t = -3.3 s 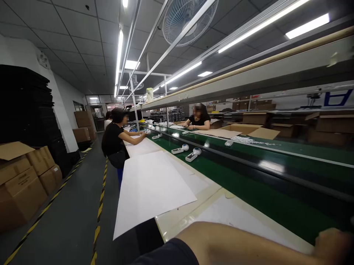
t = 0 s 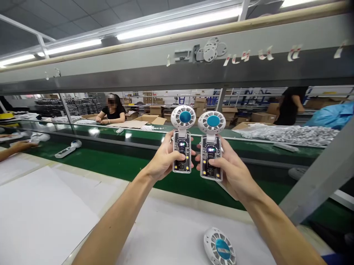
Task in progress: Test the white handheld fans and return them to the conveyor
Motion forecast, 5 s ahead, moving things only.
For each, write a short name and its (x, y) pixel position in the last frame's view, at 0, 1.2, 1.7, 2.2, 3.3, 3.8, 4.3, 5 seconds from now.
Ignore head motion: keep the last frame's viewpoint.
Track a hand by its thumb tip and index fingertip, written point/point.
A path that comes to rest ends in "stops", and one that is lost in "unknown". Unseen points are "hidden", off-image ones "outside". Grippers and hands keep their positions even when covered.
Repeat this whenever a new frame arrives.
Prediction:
white handheld fan with blue center: hidden (142, 151) (78, 147) (153, 165) (145, 166) stops
white handheld fan with blue center: (211, 145) hidden hidden (209, 177) (184, 176) stops
white handheld fan with blue center: (301, 175) (301, 175) (301, 175) (301, 175) (162, 168) (163, 156) (164, 144) (174, 134)
white handheld fan with blue center: hidden hidden hidden hidden (237, 173) (223, 170) (213, 156) (207, 147)
left hand: (187, 158)/(182, 134) (185, 146)/(175, 141) (164, 139)/(163, 140) (170, 162)/(163, 157) (166, 172)/(156, 162) unknown

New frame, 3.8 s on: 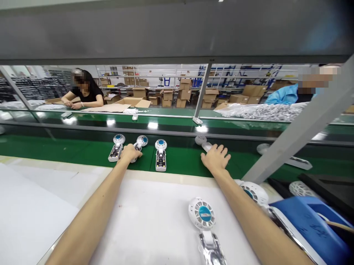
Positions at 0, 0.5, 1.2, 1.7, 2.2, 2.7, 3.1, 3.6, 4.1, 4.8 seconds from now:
white handheld fan with blue center: (206, 146) (198, 131) (202, 115) (204, 110) (207, 110) (209, 109) (210, 107) (211, 105) (213, 104) (213, 103)
right hand: (205, 154)/(215, 146) (204, 133)/(196, 137) (194, 139)/(190, 112) (196, 137)/(191, 111) (196, 135)/(195, 106) (197, 135)/(196, 106) (198, 135)/(198, 107) (199, 133)/(197, 109) (199, 133)/(199, 106) (200, 130)/(200, 106)

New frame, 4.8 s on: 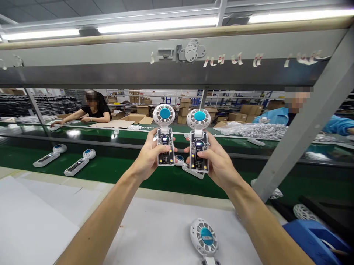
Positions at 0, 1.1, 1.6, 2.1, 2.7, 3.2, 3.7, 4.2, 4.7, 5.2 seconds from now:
white handheld fan with blue center: (165, 135) (98, 149) (129, 162) (126, 162) (58, 145) stops
white handheld fan with blue center: (199, 140) hidden (185, 174) (180, 175) (167, 173) stops
white handheld fan with blue center: (189, 169) (189, 169) (189, 169) (189, 169) (144, 162) (137, 159) (133, 153) (123, 132) (128, 129) (126, 125)
round white fan head: (270, 191) (270, 191) (270, 191) (270, 191) (270, 191) (270, 191) (270, 191) (161, 173) (155, 150) hidden
left hand: (173, 145)/(165, 129) (153, 138)/(149, 144) (149, 156)/(144, 154) (134, 160)/(130, 158) (151, 162)/(151, 162) (138, 166)/(136, 160) (141, 154)/(137, 153) (140, 136)/(140, 131) (140, 132)/(136, 127) (134, 128)/(130, 122)

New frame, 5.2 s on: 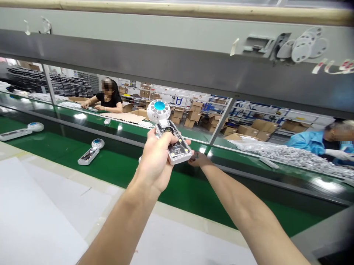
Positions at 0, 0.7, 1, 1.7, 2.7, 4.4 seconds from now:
white handheld fan with blue center: (169, 132) hidden hidden hidden (307, 173) hidden
left hand: (175, 138)/(168, 127) (183, 144)/(175, 129) (177, 138)/(170, 125) (181, 143)/(173, 129) (240, 179)/(216, 146) (193, 196)/(203, 194)

